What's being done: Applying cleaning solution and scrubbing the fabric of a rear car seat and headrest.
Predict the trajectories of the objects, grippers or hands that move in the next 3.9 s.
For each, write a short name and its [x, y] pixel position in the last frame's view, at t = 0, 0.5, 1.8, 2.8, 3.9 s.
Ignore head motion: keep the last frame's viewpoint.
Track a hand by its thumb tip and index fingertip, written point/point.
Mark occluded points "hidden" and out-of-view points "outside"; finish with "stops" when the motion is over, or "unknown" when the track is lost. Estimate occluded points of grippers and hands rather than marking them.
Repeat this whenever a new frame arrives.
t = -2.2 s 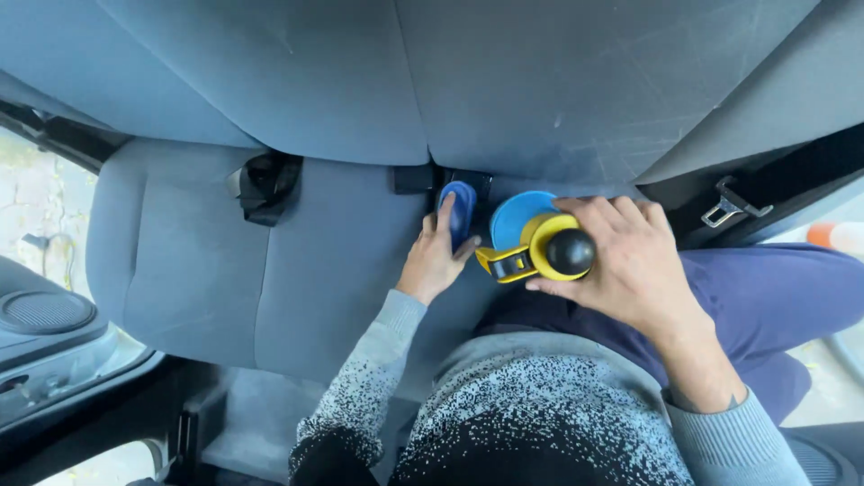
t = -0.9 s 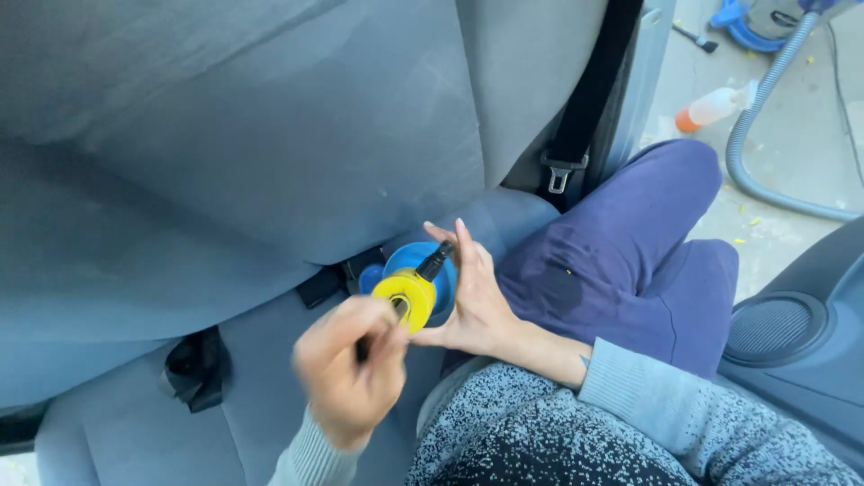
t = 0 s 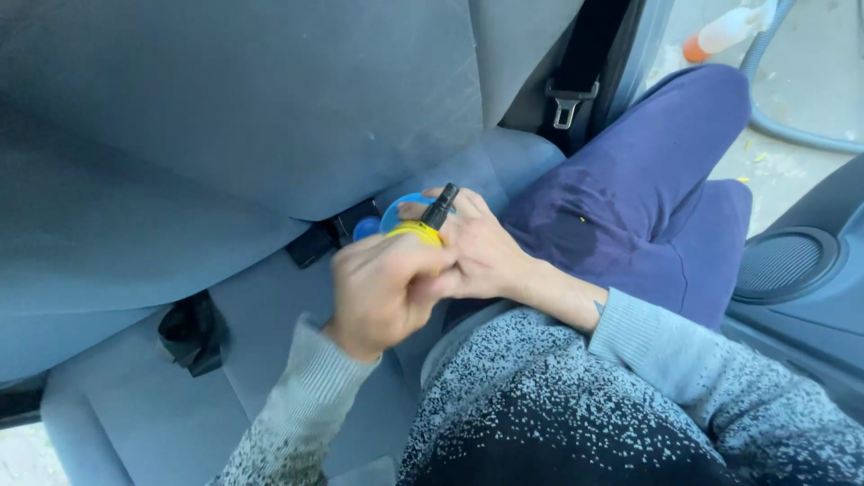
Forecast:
yellow and blue pump sprayer: [416, 232] [409, 239] [399, 228] [407, 221] [399, 236]
left hand: [449, 273]/[431, 258] [460, 285]/[449, 261] [437, 269]/[427, 247] [477, 317]/[451, 240] [435, 369]/[448, 302]
right hand: [414, 299]/[400, 228] [419, 300]/[399, 228] [453, 258]/[461, 240] [399, 344]/[384, 278] [419, 318]/[412, 292]

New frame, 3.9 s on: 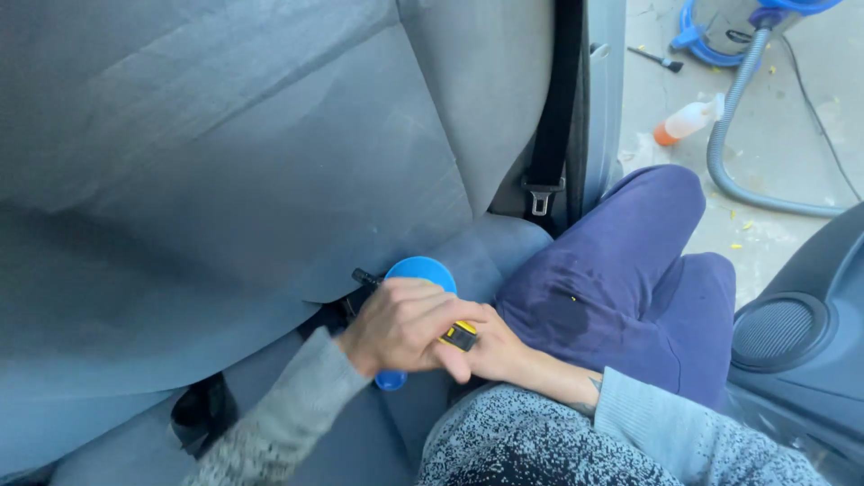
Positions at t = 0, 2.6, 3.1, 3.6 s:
yellow and blue pump sprayer: [421, 281] [713, 57] [642, 149] [520, 202]
black seat belt with metal tongue: [558, 101] hidden hidden [644, 38]
left hand: [456, 390]/[466, 334] [757, 147]/[704, 132] [660, 213]/[679, 205] [548, 303]/[498, 284]

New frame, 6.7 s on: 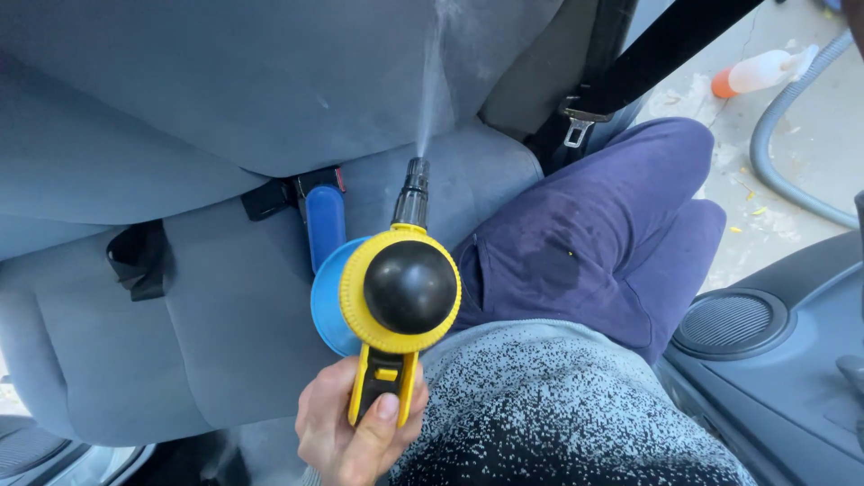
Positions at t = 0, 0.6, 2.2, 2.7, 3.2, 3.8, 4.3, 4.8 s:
yellow and blue pump sprayer: [382, 292] [412, 268] [349, 293] [389, 230] [441, 258] stops
blue scrub brush: [325, 227] [325, 227] [325, 227] [325, 227] [340, 243] [526, 36] outside outside
black seat belt with metal tongue: hidden hidden [683, 41] [678, 51] [673, 59] [676, 45] [679, 55] [682, 65]
left hand: [421, 366]/[394, 388] [448, 332]/[431, 330] [353, 419]/[383, 384] [414, 284]/[383, 289] [365, 258]/[309, 220] [478, 29]/[544, 18] outside outside

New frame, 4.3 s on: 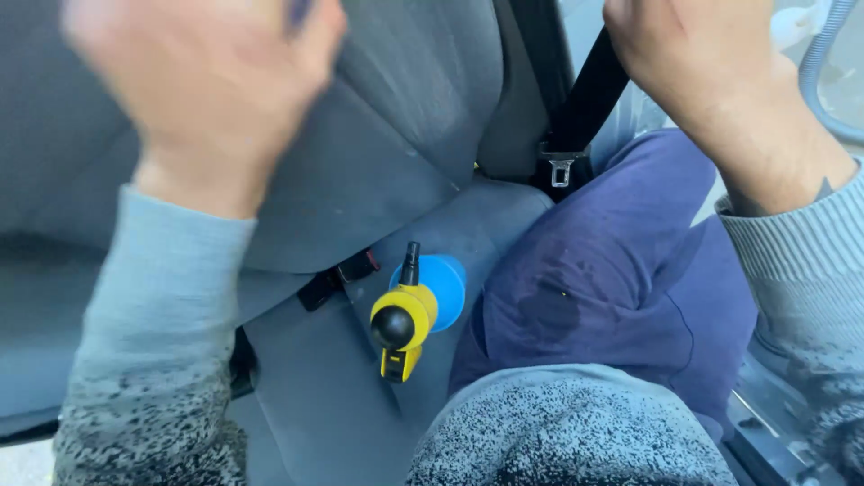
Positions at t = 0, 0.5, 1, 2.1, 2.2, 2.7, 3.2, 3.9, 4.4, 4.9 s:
blue scrub brush: [297, 14] [399, 58] [501, 102] [368, 77] [346, 69] outside outside outside outside outside
black seat belt with metal tongue: [584, 97] [588, 107] [579, 115] [612, 131] [604, 120] [606, 134] [629, 115] [624, 117] [633, 115] [634, 121]
left hand: [322, 48]/outside [364, 36]/outside [471, 99]/[522, 61] [394, 103]/[371, 36] [384, 109]/[369, 40] outside outside [419, 18]/outside [446, 45]/outside outside

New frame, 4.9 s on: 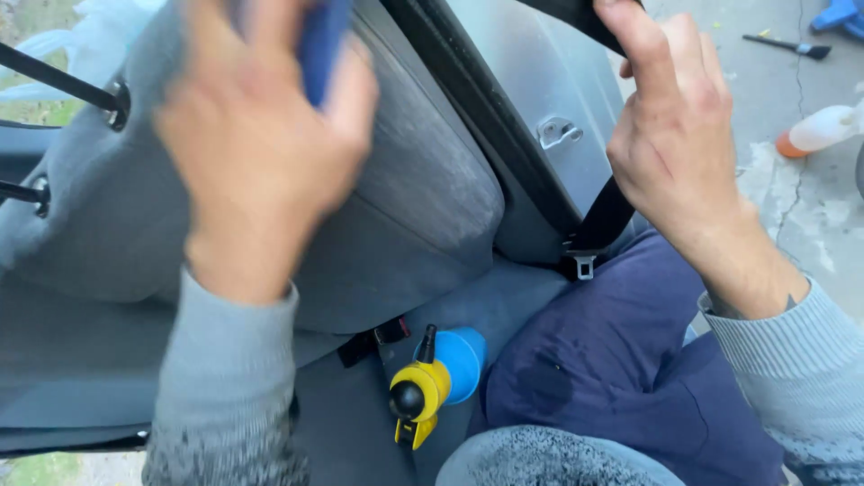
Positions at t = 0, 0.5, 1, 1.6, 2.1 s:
blue scrub brush: [315, 38] [257, 88] [448, 225] [366, 113] [529, 232]
left hand: [372, 100]/[345, 15] [348, 128]/[310, 74] [448, 229]/[460, 195] [426, 178]/[438, 145] [520, 224]/[541, 204]
right hand: [654, 95]/[622, 21] [671, 90]/[646, 66] [605, 95]/[599, 95] [605, 138]/[601, 133] unknown

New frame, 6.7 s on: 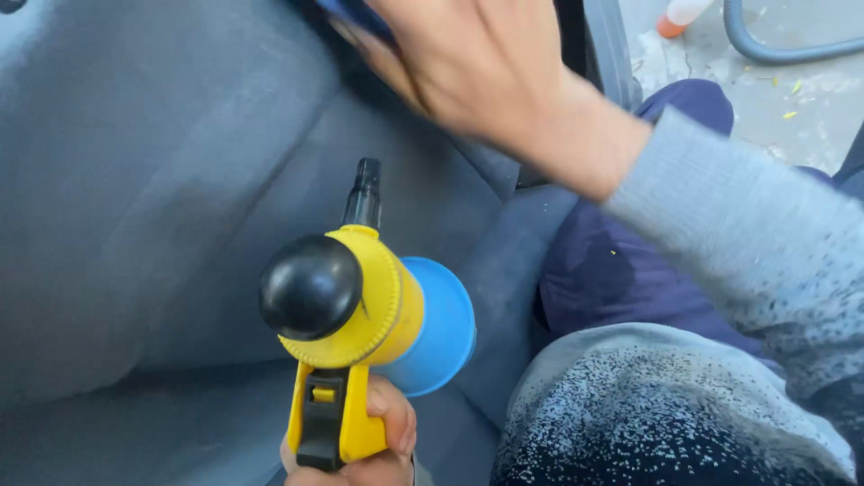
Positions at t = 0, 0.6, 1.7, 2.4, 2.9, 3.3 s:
yellow and blue pump sprayer: [375, 313] [388, 325] [462, 268] [460, 289] [466, 300] [441, 325]
blue scrub brush: [354, 16] [471, 160] hidden [516, 151] [502, 160] [497, 139]
left hand: [337, 401]/[386, 403] [301, 430]/[366, 382] [422, 345]/[451, 338] [445, 346]/[461, 348] [449, 370]/[462, 351] [379, 416]/[433, 366]
right hand: [412, 55]/outside [458, 178]/[465, 143] [489, 69]/[483, 52] [499, 159]/[527, 146] [499, 157]/[517, 140] [485, 153]/[534, 126]

